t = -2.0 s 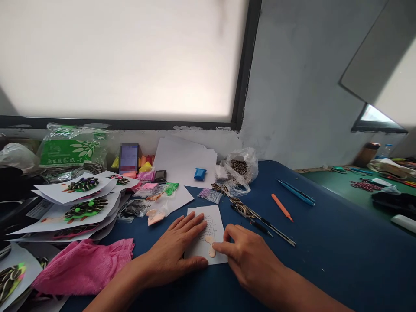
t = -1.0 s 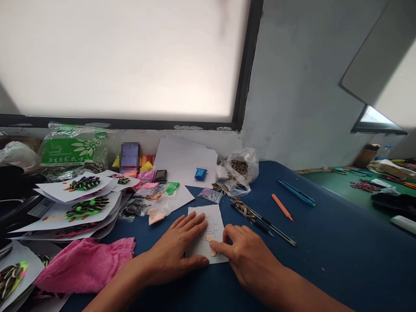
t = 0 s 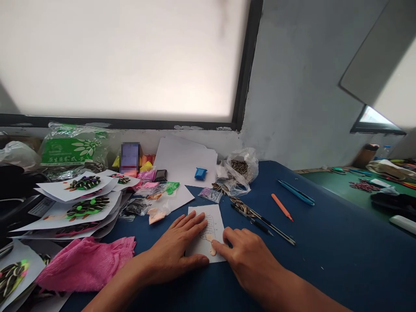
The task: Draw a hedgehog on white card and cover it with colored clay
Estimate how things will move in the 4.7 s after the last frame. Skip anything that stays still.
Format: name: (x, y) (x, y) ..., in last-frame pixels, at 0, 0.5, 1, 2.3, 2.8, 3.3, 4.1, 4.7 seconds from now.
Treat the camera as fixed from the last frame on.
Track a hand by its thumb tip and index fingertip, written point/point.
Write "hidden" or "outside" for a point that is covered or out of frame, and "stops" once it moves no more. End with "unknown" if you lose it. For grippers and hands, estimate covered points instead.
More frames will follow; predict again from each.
white card with hedgehog drawing: (207, 234) (207, 234) (207, 234) (207, 234) (207, 234) (207, 234) (202, 242) (193, 243)
right hand: (226, 251)/(211, 245) (226, 253)/(212, 255) (224, 255)/(212, 263) (224, 254)/(210, 258) (223, 255)/(213, 259) (215, 255)/(210, 259) (227, 239)/(220, 245) (214, 251)/(220, 247)

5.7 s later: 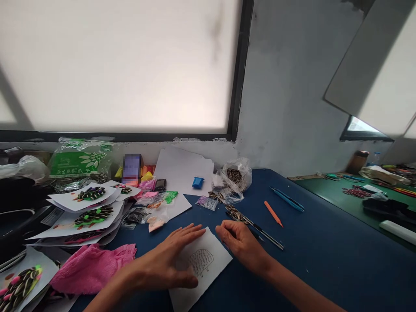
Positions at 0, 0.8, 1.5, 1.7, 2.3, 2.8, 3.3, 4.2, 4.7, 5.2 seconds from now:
small clear bag of peach clay: (157, 222) (157, 222) (160, 215) (161, 213) (186, 219) (186, 220) (183, 222) (184, 225) (182, 230) (185, 222)
left hand: (193, 284)/(204, 230) (187, 243)/(192, 227) (161, 221)/(166, 213) (161, 217)/(166, 220) (176, 225)/(188, 227) (180, 229)/(191, 226) (182, 223)/(181, 234) (188, 223)/(186, 236) (186, 221)/(183, 235) (184, 225)/(194, 220)
right hand: (214, 227)/(224, 243) (202, 232)/(212, 244) (197, 223)/(198, 231) (195, 223)/(196, 229) (192, 219)/(192, 224) (190, 224)/(194, 228) (190, 223)/(189, 226) (190, 226)/(185, 232) (190, 229)/(186, 230) (193, 225)/(188, 226)

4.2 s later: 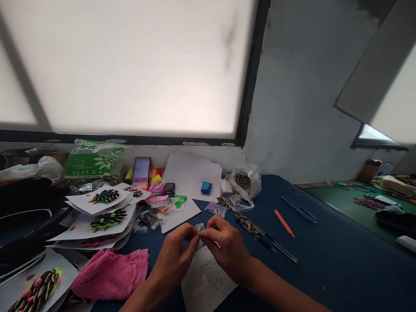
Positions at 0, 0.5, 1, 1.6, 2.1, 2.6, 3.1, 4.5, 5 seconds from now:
small clear bag of peach clay: (199, 235) (197, 239) (200, 231) (198, 233) (176, 224) (165, 231) stops
left hand: (201, 232)/(199, 245) (200, 230)/(197, 245) (198, 234)/(207, 229) (195, 228)/(195, 238) (174, 238)/(185, 226) (184, 258)/(185, 259) (180, 253)/(185, 255) outside/(210, 253) outside/(208, 249)
right hand: (203, 235)/(197, 240) (203, 238)/(198, 239) (206, 234)/(201, 234) (206, 234)/(203, 232) (213, 241)/(211, 249) (214, 261)/(208, 261) (212, 276)/(204, 279) (212, 290)/(201, 282) (214, 288)/(202, 282)

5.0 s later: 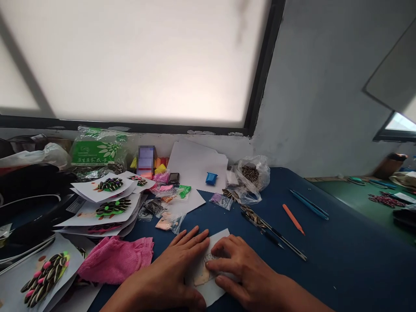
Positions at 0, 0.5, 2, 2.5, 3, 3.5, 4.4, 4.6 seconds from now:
left hand: (204, 309)/(213, 241) (202, 309)/(211, 239) (204, 311)/(215, 240) outside/(215, 241) outside/(213, 239) outside/(213, 240) (193, 303)/(211, 243) (193, 301)/(212, 243)
right hand: (218, 282)/(206, 275) (218, 289)/(205, 281) (204, 309)/(193, 286) (209, 305)/(198, 297) (206, 311)/(193, 292) (214, 290)/(202, 275) (212, 302)/(200, 284) (206, 306)/(196, 285)

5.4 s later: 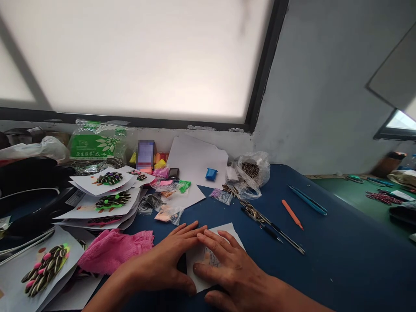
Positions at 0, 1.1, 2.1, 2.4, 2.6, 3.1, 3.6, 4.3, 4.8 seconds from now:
right hand: (206, 301)/(194, 275) (218, 279)/(207, 269) (214, 289)/(203, 277) (211, 295)/(199, 277) (209, 295)/(198, 279) (206, 301)/(195, 279) (204, 311)/(192, 272) (222, 272)/(213, 269) (220, 278)/(211, 277)

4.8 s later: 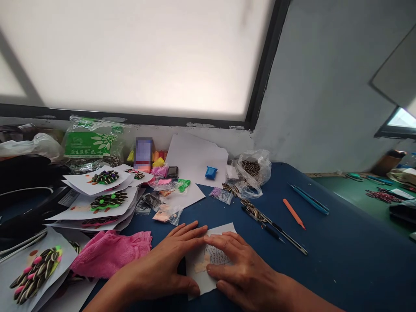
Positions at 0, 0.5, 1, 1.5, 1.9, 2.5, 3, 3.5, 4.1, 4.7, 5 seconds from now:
right hand: (220, 281)/(211, 279) (219, 286)/(208, 273) (217, 289)/(204, 263) (219, 280)/(207, 257) (218, 281)/(207, 266) (216, 290)/(203, 272) (217, 285)/(205, 269) (215, 289)/(202, 260) (213, 299)/(199, 274) (223, 264)/(214, 254) (219, 284)/(210, 275)

